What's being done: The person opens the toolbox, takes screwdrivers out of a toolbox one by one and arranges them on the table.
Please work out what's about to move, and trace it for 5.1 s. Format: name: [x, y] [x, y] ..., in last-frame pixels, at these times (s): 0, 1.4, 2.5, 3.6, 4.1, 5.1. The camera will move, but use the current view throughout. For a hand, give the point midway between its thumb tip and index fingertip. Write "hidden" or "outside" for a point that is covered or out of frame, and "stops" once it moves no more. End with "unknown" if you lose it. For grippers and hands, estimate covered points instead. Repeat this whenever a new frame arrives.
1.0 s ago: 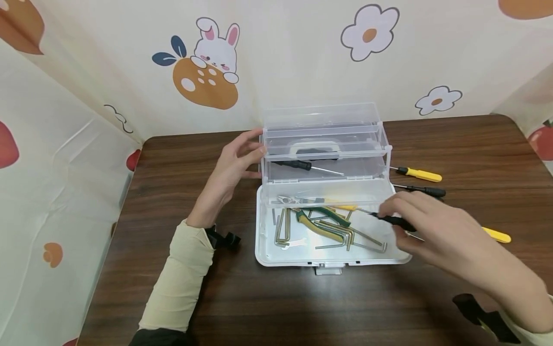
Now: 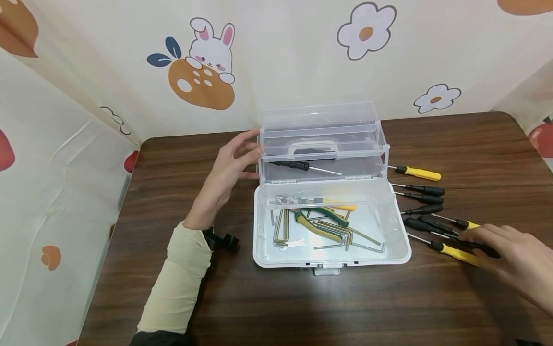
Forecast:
slim black screwdriver: [475, 246] [484, 254] stops
thick-handled black screwdriver: [320, 154] [320, 154] [320, 154] [320, 154] [320, 154] [325, 190]
right hand: [463, 241] [382, 165] [388, 169] [377, 169] [371, 174] [309, 193]

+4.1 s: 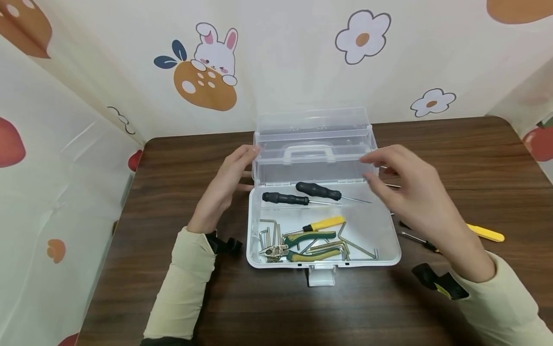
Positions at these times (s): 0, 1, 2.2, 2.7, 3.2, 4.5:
thick-handled black screwdriver: [327, 193] [322, 189] [388, 177] [426, 191] [412, 203] hidden
right hand: [366, 171] [307, 191] [373, 179] [412, 191] [398, 202] [375, 182]

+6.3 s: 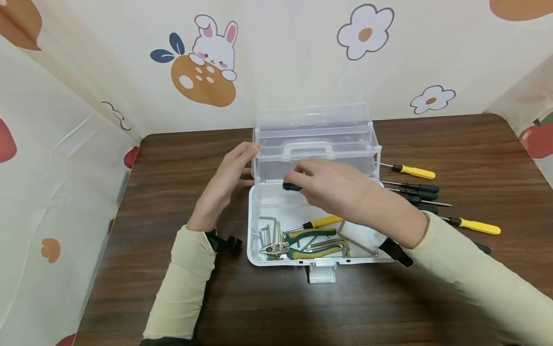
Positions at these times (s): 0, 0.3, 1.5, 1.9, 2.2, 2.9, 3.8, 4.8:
long black screwdriver with ridged handle: [307, 187] [336, 185] [409, 210] [409, 209] [414, 210] stops
yellow-handled screwdriver: [319, 222] [319, 222] [319, 222] [319, 222] [319, 222] [319, 222] [313, 217] [355, 227]
right hand: [295, 190] [325, 186] [400, 209] [401, 213] [398, 202] [346, 228] [321, 224] [364, 229]

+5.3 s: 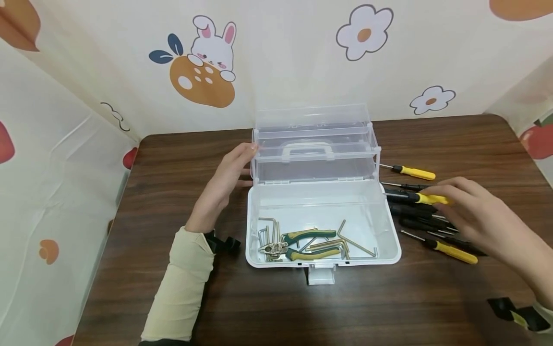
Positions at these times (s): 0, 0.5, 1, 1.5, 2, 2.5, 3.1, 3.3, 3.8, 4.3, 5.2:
clear plastic toolbox with white base: [318, 195] [318, 195] [318, 195] [319, 196] [319, 195] [322, 194] [326, 211] [327, 213] [325, 220] stops
left hand: [258, 146] [258, 146] [256, 144] [262, 151] [260, 149] [253, 155] [242, 210] [240, 220] [251, 237] [252, 241] [252, 241]
right hand: [431, 200] [439, 208] [412, 179] [370, 137] [372, 142] [392, 153] [409, 210] [412, 226] [411, 246] [394, 262] [326, 283]

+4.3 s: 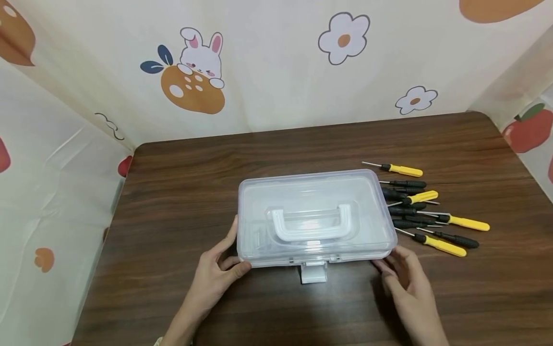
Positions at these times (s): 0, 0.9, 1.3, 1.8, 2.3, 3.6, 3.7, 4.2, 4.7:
right hand: [383, 257] [315, 279] [312, 278] [315, 279] [344, 267] [342, 274] [327, 271] [318, 268] [339, 276]

